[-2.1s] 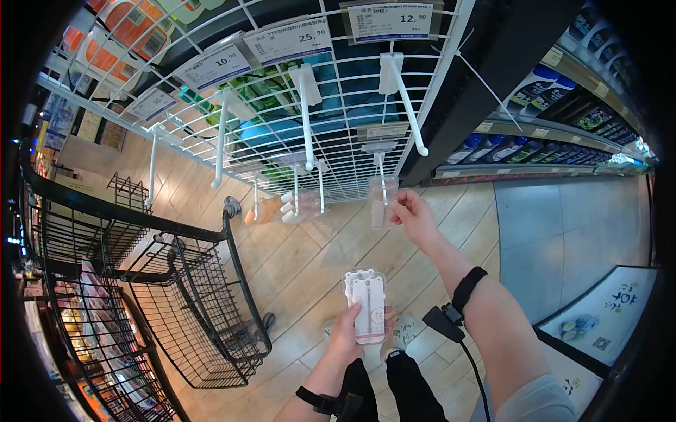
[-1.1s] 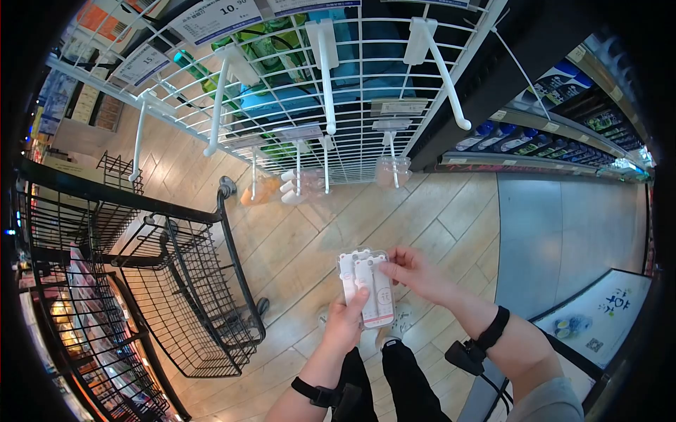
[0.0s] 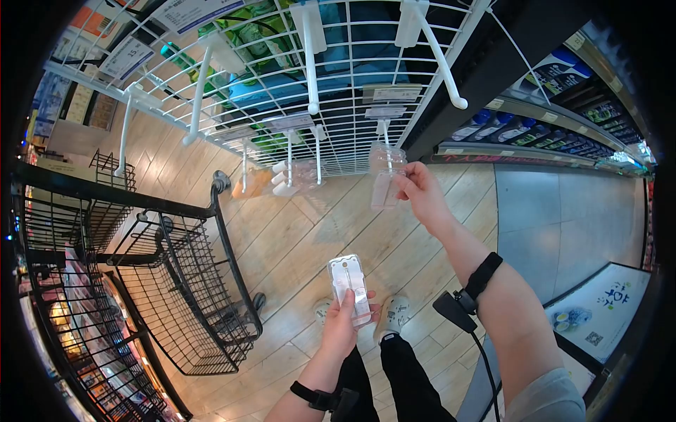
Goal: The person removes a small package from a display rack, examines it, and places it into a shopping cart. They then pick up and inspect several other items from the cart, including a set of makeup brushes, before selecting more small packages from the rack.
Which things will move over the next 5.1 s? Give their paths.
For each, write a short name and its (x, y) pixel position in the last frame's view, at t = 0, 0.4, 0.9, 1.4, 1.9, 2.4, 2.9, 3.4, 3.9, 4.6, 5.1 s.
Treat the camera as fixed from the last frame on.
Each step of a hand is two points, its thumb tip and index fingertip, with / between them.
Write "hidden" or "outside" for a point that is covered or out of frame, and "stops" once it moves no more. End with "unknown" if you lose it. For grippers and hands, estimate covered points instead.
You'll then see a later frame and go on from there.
pink and white carded beauty tool pack: (387, 187) (386, 164) (381, 159) (381, 159) (381, 159) hidden hidden hidden hidden hidden hidden
pink and white carded beauty tool pack: (350, 289) (349, 288) (351, 289) (362, 291) (375, 242) (389, 183) (383, 169) (385, 158) stops
left hand: (347, 290)/(360, 286) (346, 291)/(359, 287) (339, 289)/(362, 286) (343, 286)/(372, 287) (337, 285)/(343, 272) (344, 304)/(351, 294) (339, 317)/(350, 311) (320, 335)/(334, 329) (302, 334)/(317, 330) (294, 329)/(311, 325) (294, 316)/(301, 305)
right hand: (397, 178)/(399, 176) (399, 172)/(400, 167) (408, 173)/(413, 165) (371, 251)/(365, 256) (385, 228)/(381, 224) (399, 175)/(399, 168) (403, 171)/(407, 161) (317, 143)/(321, 144) (308, 134)/(310, 138) (311, 132)/(308, 137) (313, 131)/(308, 137)

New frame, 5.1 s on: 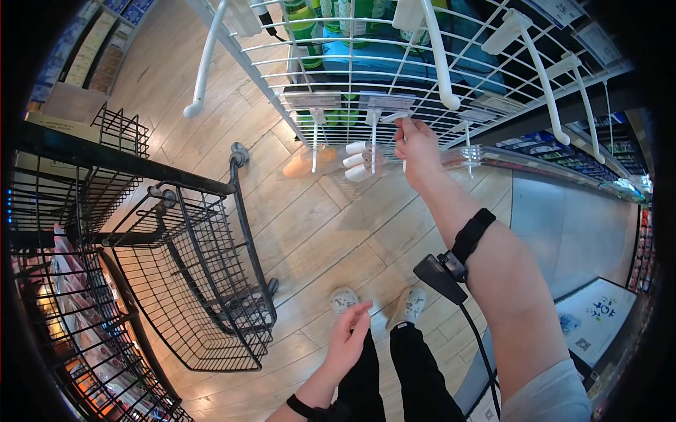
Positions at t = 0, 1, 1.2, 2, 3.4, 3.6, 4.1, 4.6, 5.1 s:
white plastic display hook: (402, 139) (401, 122) (397, 122) (418, 138) (429, 124) (428, 125) (429, 137) stops
price tag in clear holder: (387, 101) (387, 101) (387, 101) (387, 101) (387, 101) (387, 101) (387, 101) (313, 204) (308, 221)
left hand: (366, 316)/(370, 303) (378, 170)/(382, 128) (377, 169)/(381, 128) (380, 167)/(383, 126) (378, 182)/(382, 132) (383, 178)/(382, 132) (315, 270)/(314, 262) (300, 253)/(298, 247) (326, 247)/(321, 229)
right hand: (406, 117)/(397, 122) (407, 117)/(397, 125) (405, 121)/(396, 129) (423, 140)/(413, 147) (428, 123)/(425, 132) (431, 128)/(422, 142) (371, 224)/(371, 222) (331, 203)/(329, 195) (323, 234)/(323, 233)

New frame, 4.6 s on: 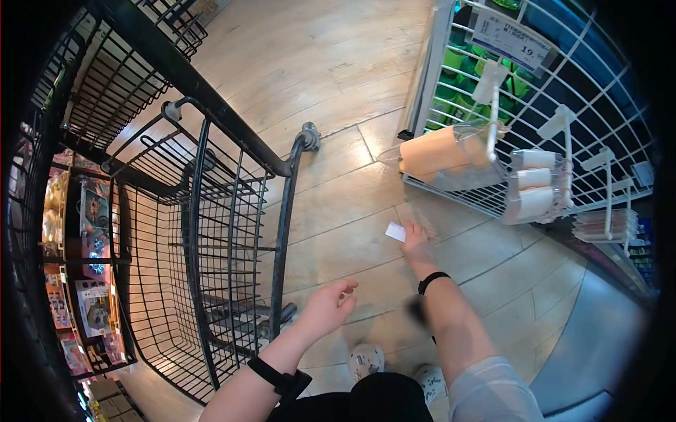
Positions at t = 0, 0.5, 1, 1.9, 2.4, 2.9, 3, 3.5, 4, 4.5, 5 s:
price tag in clear holder: (396, 232) (440, 264) hidden hidden (616, 98) (613, 94) (613, 94) (616, 95) (616, 91) (619, 94) (611, 96)
left hand: (354, 297)/(353, 286) (407, 306)/(413, 276) (591, 334)/(585, 292) (621, 122)/(596, 108) (586, 89)/(565, 86) (581, 80)/(571, 83) (578, 82)/(569, 85) (587, 77)/(577, 83) (584, 79)/(574, 83) (589, 78)/(577, 84) (576, 84)/(559, 84)
right hand: (406, 240)/(408, 229) (399, 280)/(396, 278) (635, 302)/(617, 299) (642, 161)/(630, 161) (621, 121)/(611, 125) (622, 119)/(616, 124) (622, 120)/(615, 125) (616, 119)/(612, 123) (618, 121)/(612, 123) (620, 119)/(613, 123) (613, 117)/(612, 121)

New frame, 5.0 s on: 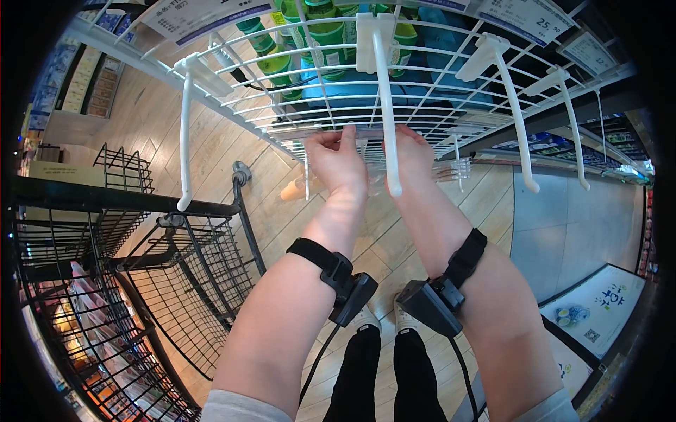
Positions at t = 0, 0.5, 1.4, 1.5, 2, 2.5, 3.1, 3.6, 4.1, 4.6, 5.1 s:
left hand: (350, 127)/(338, 135) (355, 141)/(349, 141) (350, 128)/(345, 122) (349, 130)/(343, 123) (358, 170)/(341, 151) (340, 356)/(333, 349) outside outside outside outside outside
right hand: (391, 125)/(394, 126) (401, 131)/(404, 129) (397, 122)/(401, 123) (395, 122)/(400, 125) (405, 162)/(409, 167) (442, 315)/(442, 312) (562, 339)/(560, 339) (578, 341)/(576, 340) (576, 371)/(573, 370) outside/(542, 421) outside

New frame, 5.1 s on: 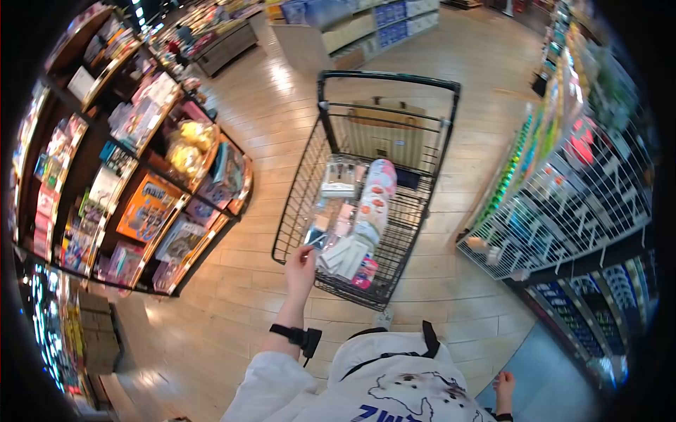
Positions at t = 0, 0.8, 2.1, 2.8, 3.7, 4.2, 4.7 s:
white blister pack with metal tool: (351, 258) (352, 257) (382, 232) (556, 344) (529, 321) (506, 306) (506, 292)
white blister pack with metal tool: hidden hidden (359, 218) (556, 331) (524, 312) (499, 299) (497, 287)
left hand: (313, 253)/(312, 248) (348, 260)/(330, 233) (374, 234)/(374, 221) (556, 339)/(554, 332) (525, 322)/(523, 317) (499, 303)/(498, 303) (497, 289)/(495, 290)
right hand: (502, 373)/(500, 375) (460, 420)/outside (504, 378)/(501, 379) (560, 351)/(559, 346) (535, 310)/(531, 309) (513, 296)/(511, 297) (514, 283)/(510, 284)

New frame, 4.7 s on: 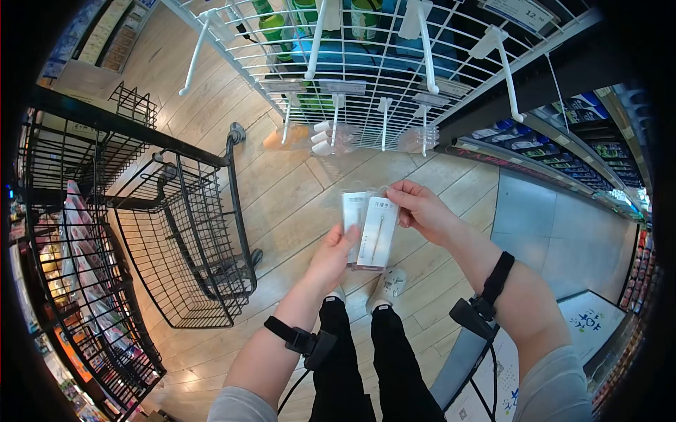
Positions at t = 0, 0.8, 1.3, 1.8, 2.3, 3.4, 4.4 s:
white blister pack with metal tool: (377, 231) (375, 156) (384, 137) (374, 132) (374, 132) hidden hidden
white blister pack with metal tool: (354, 219) (330, 238) (338, 237) (363, 242) (370, 224) (379, 138) (379, 138)
white blister pack with metal tool: hidden hidden hidden (346, 230) (321, 231) (329, 241) (377, 166)
left hand: (354, 227)/(360, 222) (327, 239)/(331, 236) (334, 237)/(339, 234) (362, 243)/(362, 235) (318, 227)/(323, 225) (325, 239)/(329, 235) (344, 232)/(340, 223)
right hand: (390, 190)/(386, 195) (385, 150)/(385, 152) (392, 142)/(390, 138) (379, 204)/(376, 197) (385, 193)/(385, 193) (392, 150)/(393, 144) (391, 156)/(389, 155)

